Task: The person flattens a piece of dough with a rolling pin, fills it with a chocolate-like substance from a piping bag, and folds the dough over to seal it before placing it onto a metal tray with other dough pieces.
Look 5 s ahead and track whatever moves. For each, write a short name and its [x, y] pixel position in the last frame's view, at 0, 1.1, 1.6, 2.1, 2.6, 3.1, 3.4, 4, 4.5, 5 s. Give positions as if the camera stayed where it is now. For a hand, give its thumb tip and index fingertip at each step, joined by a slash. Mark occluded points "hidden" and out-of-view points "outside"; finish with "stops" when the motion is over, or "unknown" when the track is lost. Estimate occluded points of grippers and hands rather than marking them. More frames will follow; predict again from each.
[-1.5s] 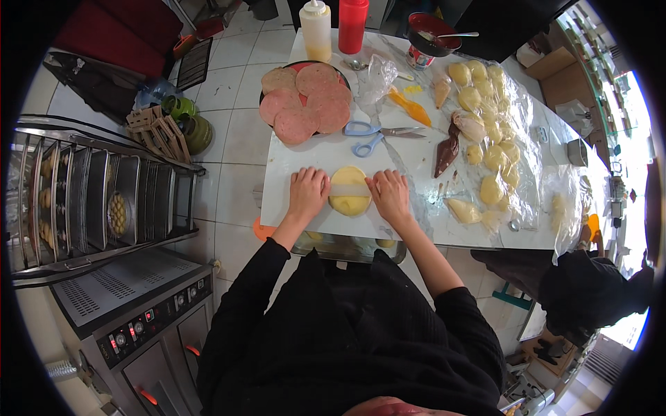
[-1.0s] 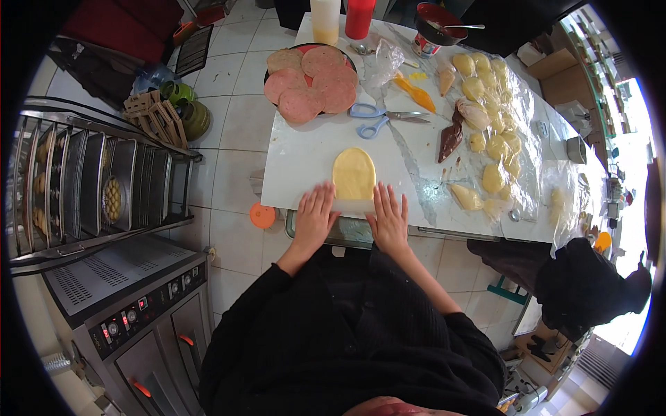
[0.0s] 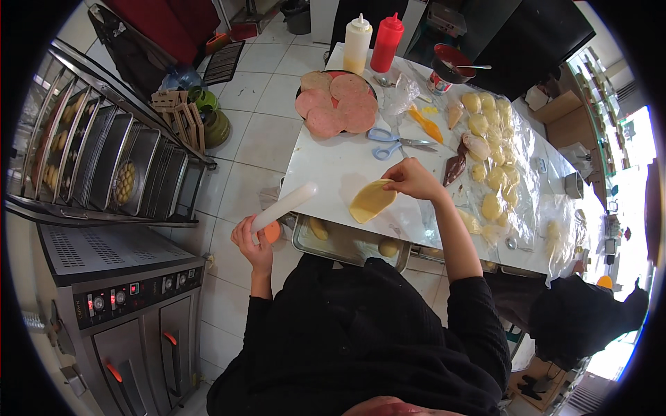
piece of yellow dough: [371, 200] [350, 196] [350, 197] [343, 199] [349, 198] [355, 198] [365, 200] stops
white rolling pin: [282, 207] [358, 202] [411, 157] [419, 161] stops
left hand: [262, 225]/[254, 216] [333, 214]/[335, 192] [349, 221]/[331, 176] [347, 215]/[333, 179] [341, 218]/[340, 201] [338, 211]/[341, 198] [355, 212]/[359, 198] [362, 205]/[362, 198] stops
right hand: [386, 189]/[382, 183] [378, 207]/[382, 188] [410, 184]/[427, 169] [365, 197]/[350, 180] [367, 198]/[360, 188] [374, 207]/[373, 199] [375, 207]/[376, 193] [378, 205]/[379, 199] [375, 202]/[375, 198] [373, 201]/[374, 197]

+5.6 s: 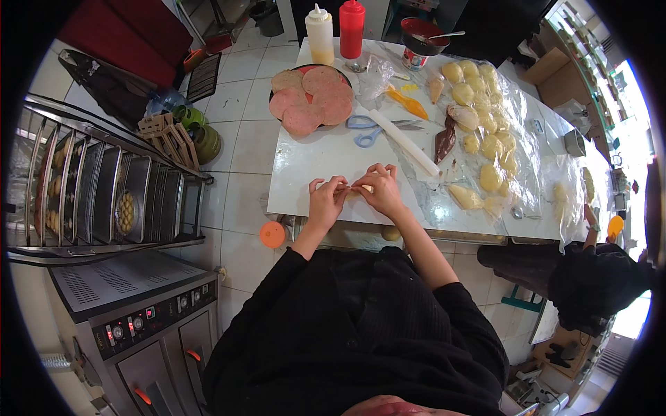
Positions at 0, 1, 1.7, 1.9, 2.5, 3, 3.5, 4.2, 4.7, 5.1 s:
piece of yellow dough: [353, 190] [339, 194] [335, 195] [335, 196] [343, 192] [347, 194] [355, 191] [358, 188] [349, 193] [342, 194]
left hand: [347, 190]/[346, 183] [333, 195]/[330, 187] [330, 198]/[327, 193] [330, 199]/[327, 196] [333, 195]/[330, 184] [343, 193]/[342, 188] [350, 191]/[349, 186] [350, 190]/[348, 187] [342, 191]/[341, 187] [337, 192]/[335, 190]
right hand: [357, 190]/[357, 186] [343, 192]/[345, 190] [338, 194]/[338, 190] [336, 195]/[336, 193] [348, 188]/[348, 183] [356, 194]/[356, 189] [366, 187]/[367, 184] [370, 188]/[370, 182] [354, 189]/[354, 186] [346, 192]/[345, 188]

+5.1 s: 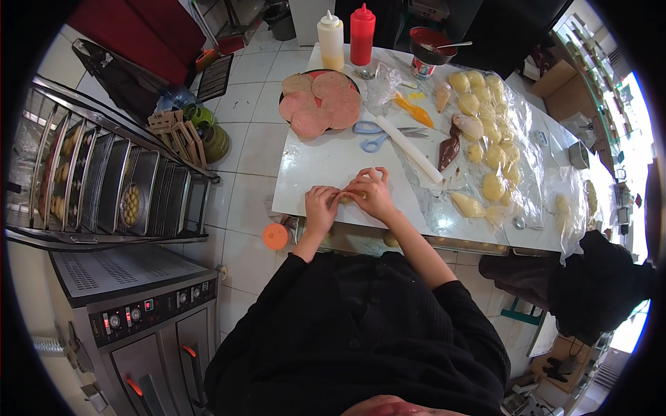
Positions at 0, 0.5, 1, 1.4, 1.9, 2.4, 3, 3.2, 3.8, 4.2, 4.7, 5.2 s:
piece of yellow dough: [346, 198] [348, 196] [353, 195] [355, 195] [352, 193] [357, 193] stops
left hand: [340, 195]/[339, 193] [335, 198]/[333, 193] [342, 192]/[342, 188] [342, 194]/[343, 190] [335, 201]/[333, 192] [347, 189]/[341, 180] [349, 193]/[347, 182] [349, 198]/[346, 187] [356, 203]/[357, 187] [351, 204]/[353, 184] stops
right hand: [350, 195]/[349, 191] [357, 191]/[357, 187] [364, 192]/[364, 188] [370, 192]/[370, 188] [379, 192]/[375, 182] [368, 190]/[367, 180] [373, 194]/[372, 184] [376, 197]/[375, 189] [380, 198]/[376, 184] [370, 201]/[369, 186] [372, 202]/[371, 188] [376, 202]/[373, 187]

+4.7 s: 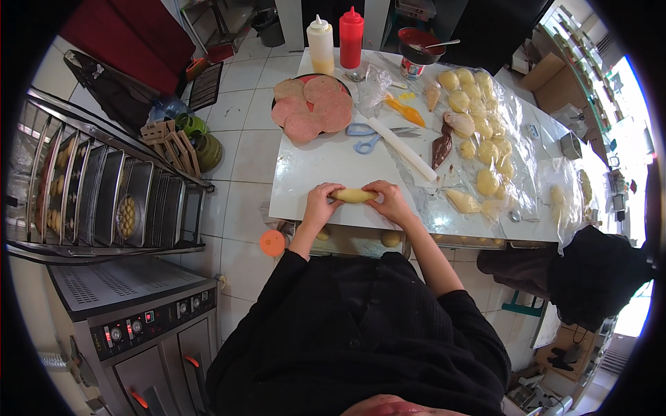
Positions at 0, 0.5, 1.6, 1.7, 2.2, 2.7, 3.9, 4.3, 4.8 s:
left hand: [344, 203]/[344, 187] [347, 204]/[345, 188] [351, 199]/[350, 194] [350, 199]/[350, 194] [341, 197]/[340, 194] [338, 198]/[336, 195] [350, 194]/[349, 191] stops
right hand: [369, 203]/[367, 189] [372, 203]/[369, 188] [366, 194]/[366, 190] [363, 195]/[363, 191] [356, 195]/[355, 190] [350, 196]/[350, 192] [363, 194]/[362, 191] [371, 193]/[372, 189] [373, 193]/[374, 186]

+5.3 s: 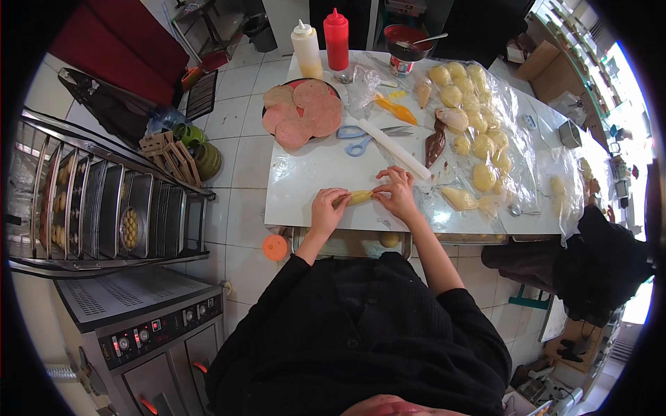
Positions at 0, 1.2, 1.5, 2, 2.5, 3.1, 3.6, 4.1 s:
right hand: [376, 198]/[376, 192] [378, 206]/[376, 179] [371, 210]/[369, 181] [372, 197]/[370, 186] [361, 197]/[361, 192] [354, 196]/[354, 192] [367, 196]/[367, 191] [364, 196]/[364, 191]

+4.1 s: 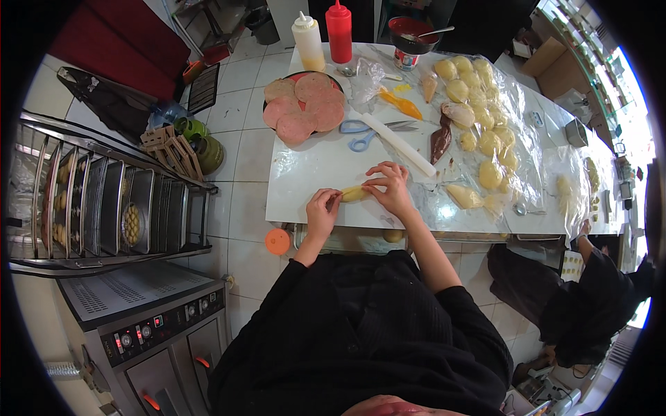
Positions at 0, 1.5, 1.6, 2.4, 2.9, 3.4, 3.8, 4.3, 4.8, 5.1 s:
piece of yellow dough: [354, 193] [356, 193] [355, 194] [359, 192] [357, 193] [357, 192] [357, 194] [390, 183] [436, 280] [428, 283]
metal baking tray with dough pieces: [356, 239] [356, 239] [356, 239] [356, 239] [356, 239] [356, 239] [356, 239] [356, 239] [351, 232] [349, 258]
left hand: [340, 195]/[339, 193] [343, 201]/[341, 189] [342, 203]/[339, 189] [350, 186]/[341, 175] [339, 194]/[339, 184] [341, 197]/[338, 182] [311, 213]/[308, 197] [310, 257]/[307, 255] [341, 247]/[341, 245] [341, 303]/[340, 299]
right hand: [366, 192]/[366, 187] [381, 191]/[378, 181] [383, 191]/[381, 177] [374, 187]/[376, 179] [378, 193]/[377, 188] [380, 192]/[377, 186] [365, 203]/[357, 181] [387, 190]/[384, 172] [437, 282]/[429, 271] [426, 285]/[423, 275]

